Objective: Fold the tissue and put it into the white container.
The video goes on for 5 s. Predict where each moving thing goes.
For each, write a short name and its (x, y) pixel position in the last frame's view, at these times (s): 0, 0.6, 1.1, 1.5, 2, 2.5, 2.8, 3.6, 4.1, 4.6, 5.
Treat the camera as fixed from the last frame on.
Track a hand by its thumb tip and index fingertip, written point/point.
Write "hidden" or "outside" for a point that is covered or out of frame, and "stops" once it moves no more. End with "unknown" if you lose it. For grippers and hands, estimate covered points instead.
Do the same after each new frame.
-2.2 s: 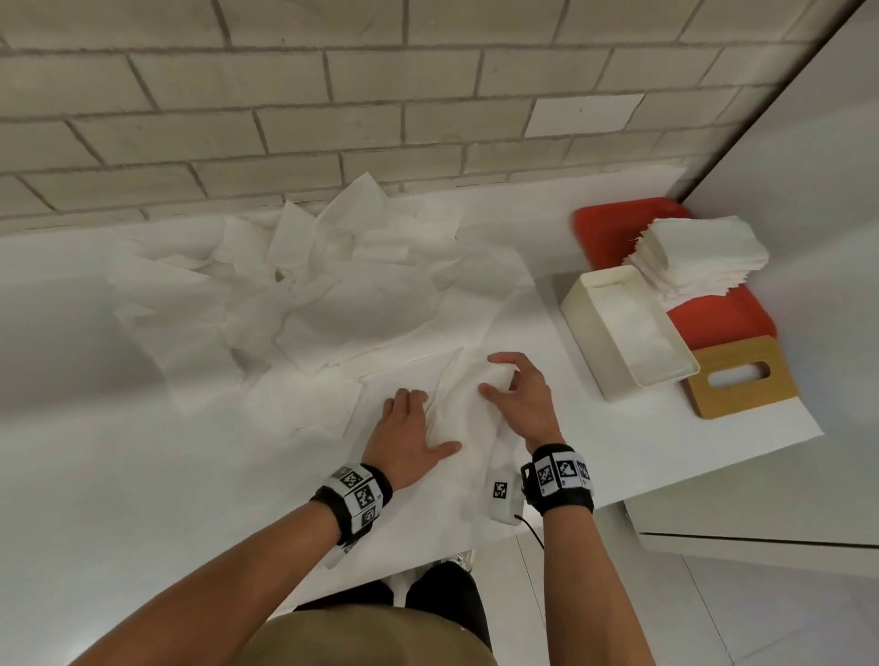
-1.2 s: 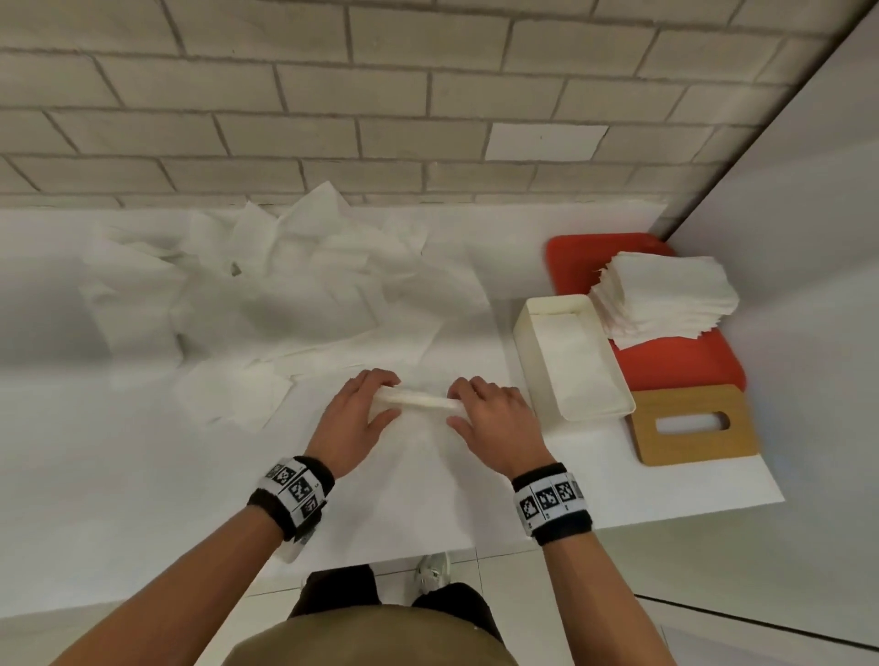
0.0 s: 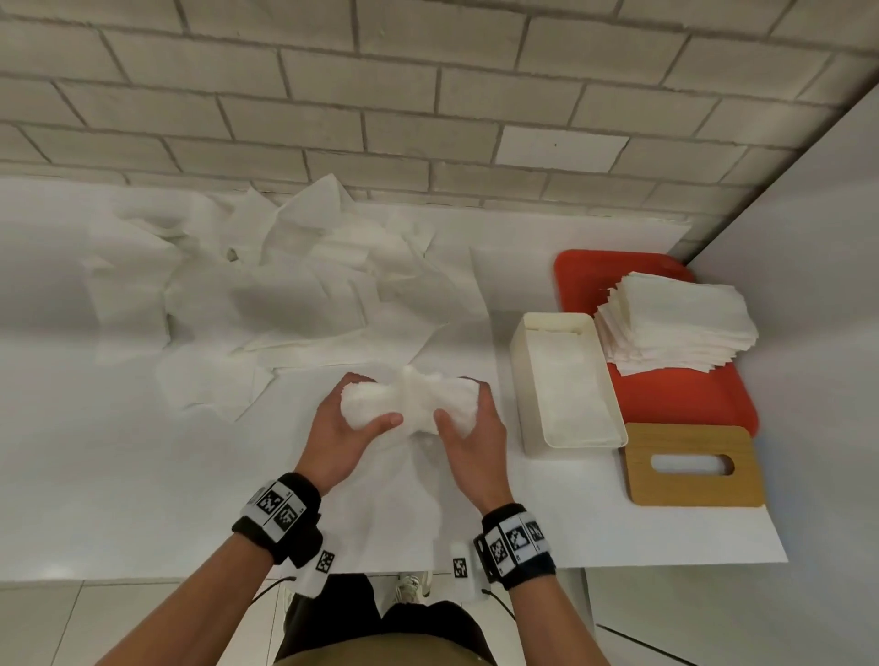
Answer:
white tissue stack: (409, 402) (418, 415) (408, 409) (480, 391) (563, 377) (581, 389) (572, 397) (558, 385) stops
bunch of loose white tissues: (288, 309) (288, 309) (288, 309) (288, 309) (288, 309) (288, 309) (288, 309) (337, 305) (305, 385) (283, 410) (262, 450)
white tissue: hidden hidden hidden hidden hidden hidden hidden hidden hidden (301, 309) (279, 294)
left hand: (400, 419)/(377, 397) (398, 456)/(385, 413) (405, 428)/(398, 414) (453, 333)/(442, 300) (548, 376)/(551, 360) (579, 369)/(575, 349) (575, 371)/(568, 352) (305, 325)/(322, 303) (296, 315)/(294, 299) (279, 290)/(281, 285) (248, 258)/(272, 252)
right hand: (443, 412)/(459, 385) (447, 443)/(463, 405) (410, 431)/(409, 375) (525, 388)/(515, 376) (592, 403)/(579, 375) (541, 410)/(545, 432) (532, 452)/(545, 446) (377, 354)/(386, 363) (336, 338)/(366, 329) (338, 359)/(366, 337) (279, 288)/(295, 271)

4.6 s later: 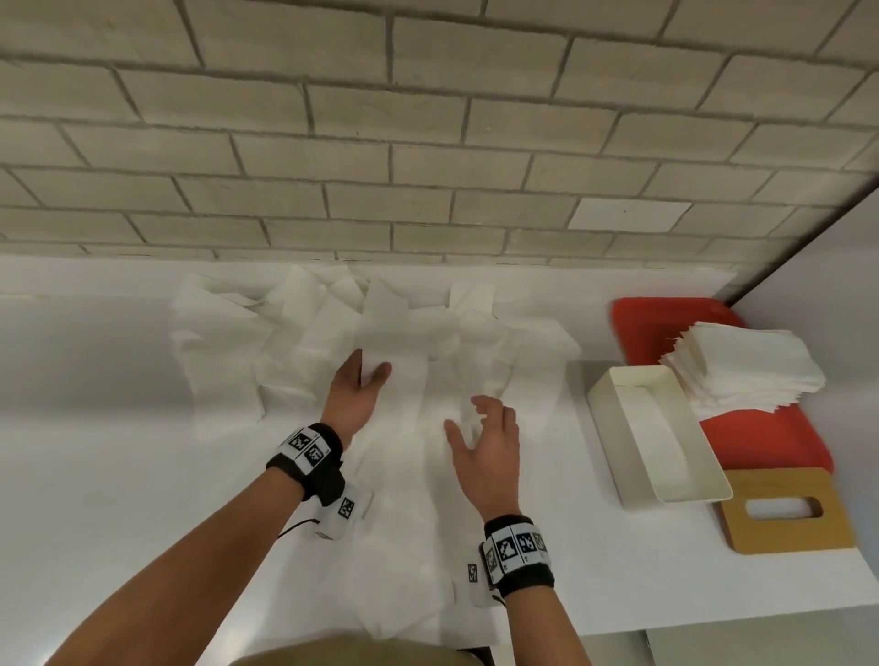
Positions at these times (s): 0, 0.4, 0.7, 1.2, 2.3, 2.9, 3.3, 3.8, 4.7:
bunch of loose white tissues: (398, 481) (432, 533) stops
white tissue: (405, 378) (412, 373) (473, 409) (648, 426) (670, 451) (670, 451) hidden hidden hidden
white folded tissues: hidden hidden hidden hidden (562, 447) (480, 433) (631, 442) (658, 443) (676, 435)
white tissue: hidden hidden hidden hidden hidden hidden (440, 430) (462, 431) (500, 386)
left hand: (389, 363)/(380, 354) (385, 341)/(392, 330) (420, 363)/(427, 367) (431, 464)/(425, 423) (453, 470)/(454, 440) (492, 404)/(496, 405) (431, 415)/(396, 395) (439, 410)/(430, 399) (490, 356)/(476, 360)
right hand: (448, 426)/(471, 403) (418, 369)/(424, 350) (488, 408)/(487, 399) (669, 440)/(693, 421) (572, 432)/(559, 425) (485, 448)/(506, 451) (644, 413)/(653, 403) (667, 433)/(683, 427) (523, 381)/(534, 370)

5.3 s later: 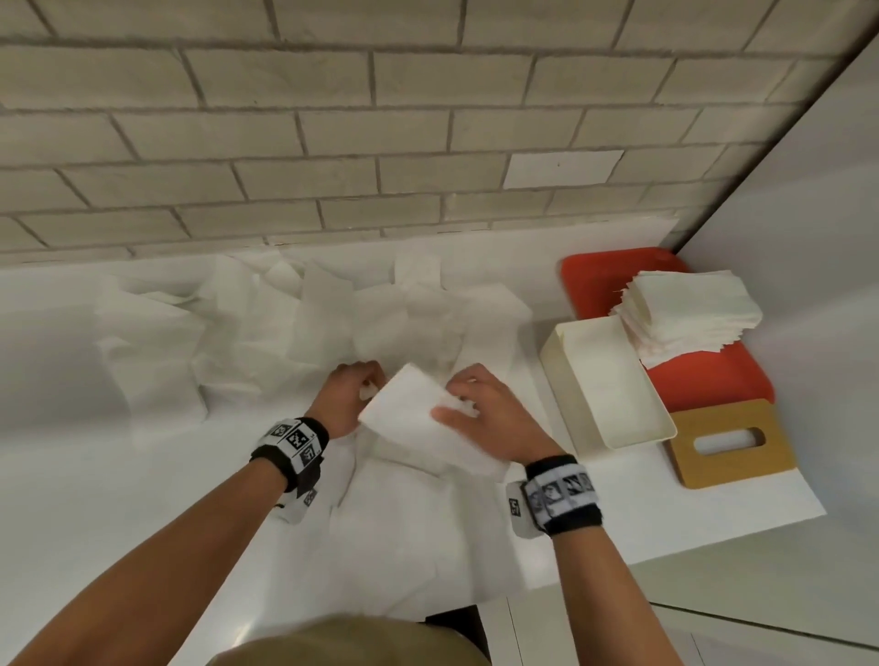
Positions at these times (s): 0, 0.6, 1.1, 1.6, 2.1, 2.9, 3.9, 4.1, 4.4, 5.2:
white tissue: (423, 419) (458, 417) (607, 378) hidden hidden hidden hidden hidden hidden hidden
white tissue: hidden hidden (448, 405) (521, 397) (616, 366) (604, 394) (613, 389) stops
white folded tissues: hidden hidden hidden hidden hidden hidden (506, 464) (525, 440) (539, 436) (481, 420)
left hand: (386, 401)/(386, 394) (407, 409)/(391, 391) (457, 375)/(446, 378) (542, 347)/(539, 347) (494, 374)/(500, 367) (617, 365)/(610, 355) (455, 514)/(423, 459) (435, 448)/(412, 451) (462, 484)/(433, 435) (401, 388)/(437, 423)
right hand: (436, 411)/(440, 408) (489, 405)/(487, 405) (641, 382)/(654, 358) (605, 349)/(604, 355) (644, 351)/(641, 348) (590, 422)/(600, 441) (492, 430)/(499, 438) (539, 413)/(538, 418) (561, 407)/(555, 415) (497, 404)/(497, 380)

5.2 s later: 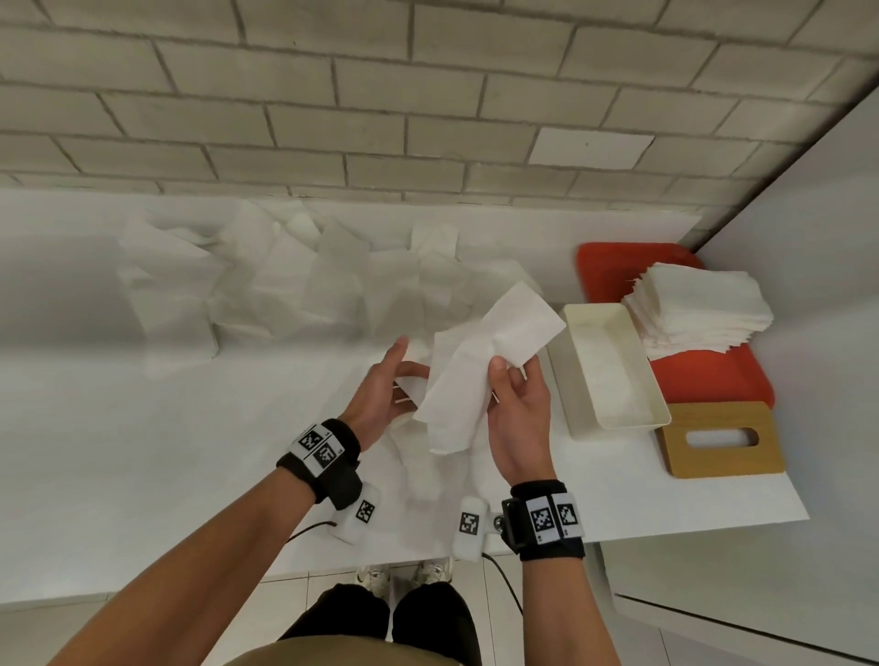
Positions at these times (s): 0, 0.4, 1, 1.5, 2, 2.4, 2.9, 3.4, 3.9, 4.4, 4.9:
white folded tissues: (481, 364) (471, 371) (485, 396) (632, 379) (768, 322) (634, 362) (635, 354) (635, 354) (635, 354) hidden hidden
white tissue: hidden hidden hidden hidden hidden (461, 397) (437, 420) (518, 322) (536, 329) (677, 350) (612, 367)
white tissue: hidden hidden hidden hidden hidden hidden (413, 376) (423, 274) (522, 325) (656, 348) hidden
left hand: (407, 341)/(437, 379) (439, 327)/(455, 351) (471, 340)/(464, 354) (593, 328)/(565, 358) (672, 266)/(688, 223) (459, 340)/(470, 333) (407, 379)/(420, 360) (436, 265)/(442, 227) (575, 310)/(532, 308) (669, 281)/(706, 257) (461, 365)/(470, 363)
right hand: (497, 365)/(500, 343) (494, 368)/(494, 367) (515, 361)/(508, 367) (604, 363)/(608, 361) (688, 362)/(701, 346) (630, 385)/(623, 367) (467, 399)/(475, 388) (544, 324)/(546, 315) (565, 307)/(569, 307) (684, 378)/(706, 362) (617, 392)/(632, 378)

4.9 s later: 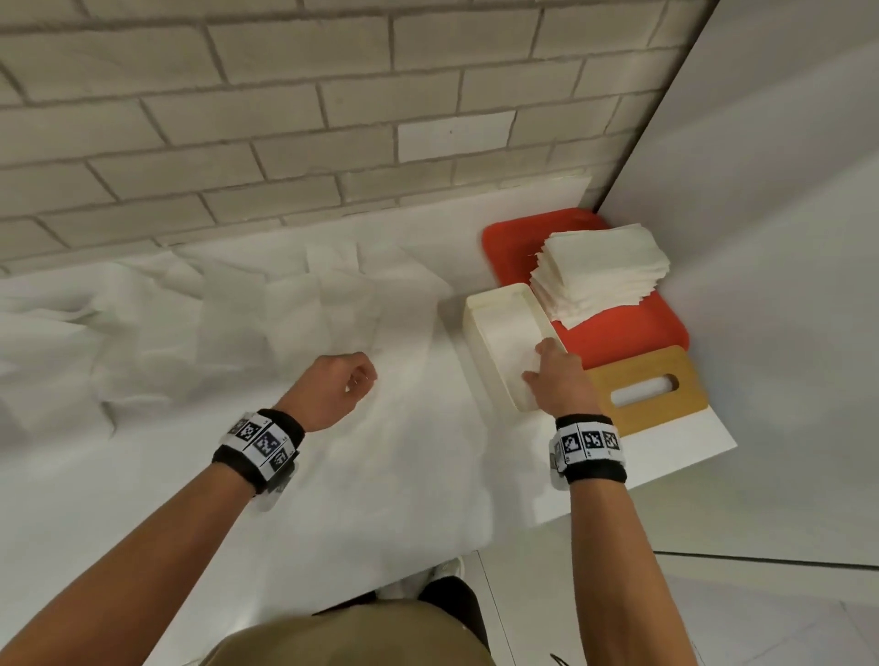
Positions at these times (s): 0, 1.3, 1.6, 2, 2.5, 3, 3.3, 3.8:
white tissue: hidden (370, 400) (366, 439) (387, 462) (515, 335) (520, 354) stops
white tissue: hidden hidden hidden hidden hidden (376, 426) (376, 423) (324, 435)
left hand: (369, 385)/(375, 381) (352, 385)/(342, 354) (383, 398)/(370, 391) (399, 428)/(402, 427) (360, 391)/(367, 387) (354, 428)/(340, 369) (329, 434)/(317, 413) (298, 402)/(317, 410)
right hand: (530, 373)/(544, 355) (403, 426)/(388, 402) (389, 483)/(374, 460) (416, 434)/(425, 399) (549, 342)/(533, 337) (369, 452)/(418, 435) (404, 451)/(418, 445) (350, 437)/(348, 425)

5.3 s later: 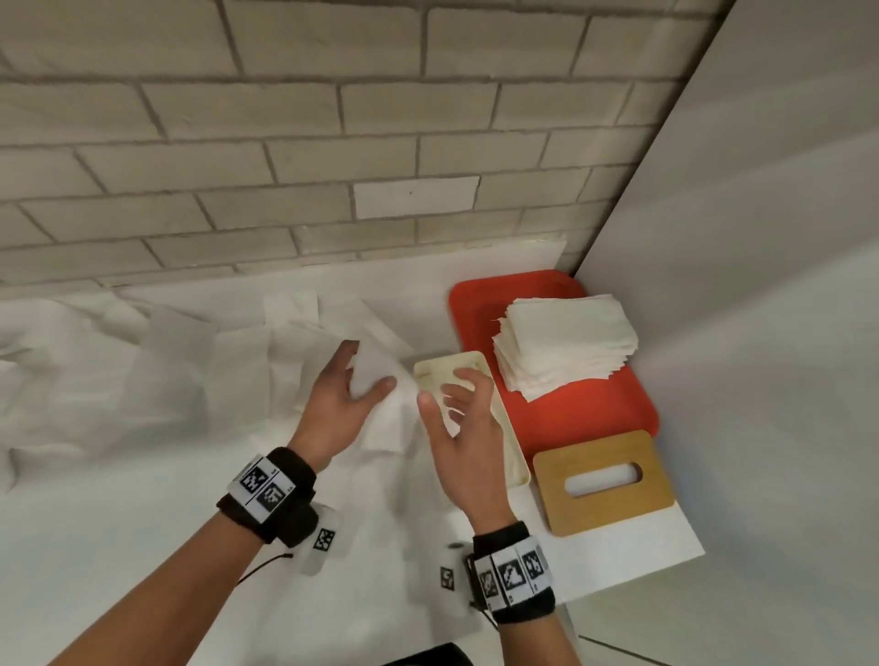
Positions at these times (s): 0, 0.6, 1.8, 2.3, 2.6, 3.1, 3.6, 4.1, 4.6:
white tissue: (385, 398) (460, 423) (447, 434) (447, 434) (447, 434) (447, 434) hidden hidden hidden
small bunch of white tissues: hidden (243, 366) (286, 491) (276, 479) (267, 498) (279, 478) (340, 400) (405, 387) (416, 398)
white tissue: hidden hidden hidden hidden hidden hidden (447, 409) (456, 450) hidden
left hand: (394, 373)/(375, 346) (276, 422)/(247, 389) (238, 447)/(230, 432) (200, 452)/(196, 450) (181, 427)/(196, 434) (223, 434)/(241, 443) (288, 356)/(304, 368) (376, 331)/(384, 362) (393, 306)/(380, 351)
right hand: (428, 394)/(457, 373) (492, 434)/(483, 418) (306, 496)/(303, 486) (249, 512)/(258, 503) (267, 509)/(281, 497) (303, 458)/(301, 458) (481, 375)/(492, 359) (471, 383)/(449, 385) (498, 371)/(494, 381)

